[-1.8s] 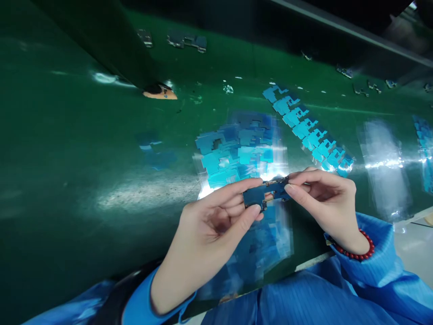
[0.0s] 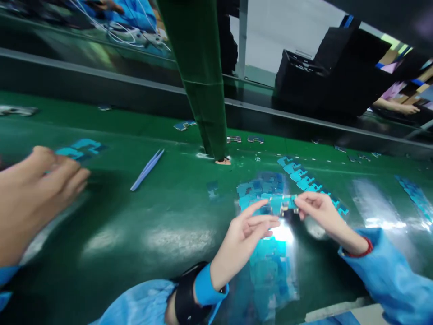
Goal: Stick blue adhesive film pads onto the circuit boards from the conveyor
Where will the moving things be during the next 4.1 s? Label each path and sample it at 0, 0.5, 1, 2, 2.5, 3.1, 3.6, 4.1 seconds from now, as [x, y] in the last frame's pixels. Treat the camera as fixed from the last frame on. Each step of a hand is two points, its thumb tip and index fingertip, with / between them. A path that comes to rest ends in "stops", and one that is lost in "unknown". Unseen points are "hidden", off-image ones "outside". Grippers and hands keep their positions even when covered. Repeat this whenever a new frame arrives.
circuit board covered with blue film: [284, 205] hidden hidden [305, 158] stops
bare circuit board with metal shields: [233, 140] [233, 140] [238, 140] [249, 204] [241, 263] stops
blue adhesive film pad: hidden hidden hidden hidden [274, 230] [275, 229] [283, 230] [280, 222]
left hand: [276, 219]/[270, 202] [262, 213]/[265, 211] [261, 213]/[263, 212] [246, 201]/[246, 193] [271, 224]/[262, 244] [269, 226]/[261, 242] [273, 229]/[269, 242] [271, 223]/[260, 246]
right hand: [293, 199]/[294, 208] [279, 139]/[280, 135] [242, 140]/[242, 135] [280, 246]/[273, 236] [284, 238]/[278, 229] [290, 242]/[285, 242] [280, 239]/[280, 229] [292, 222]/[292, 223]

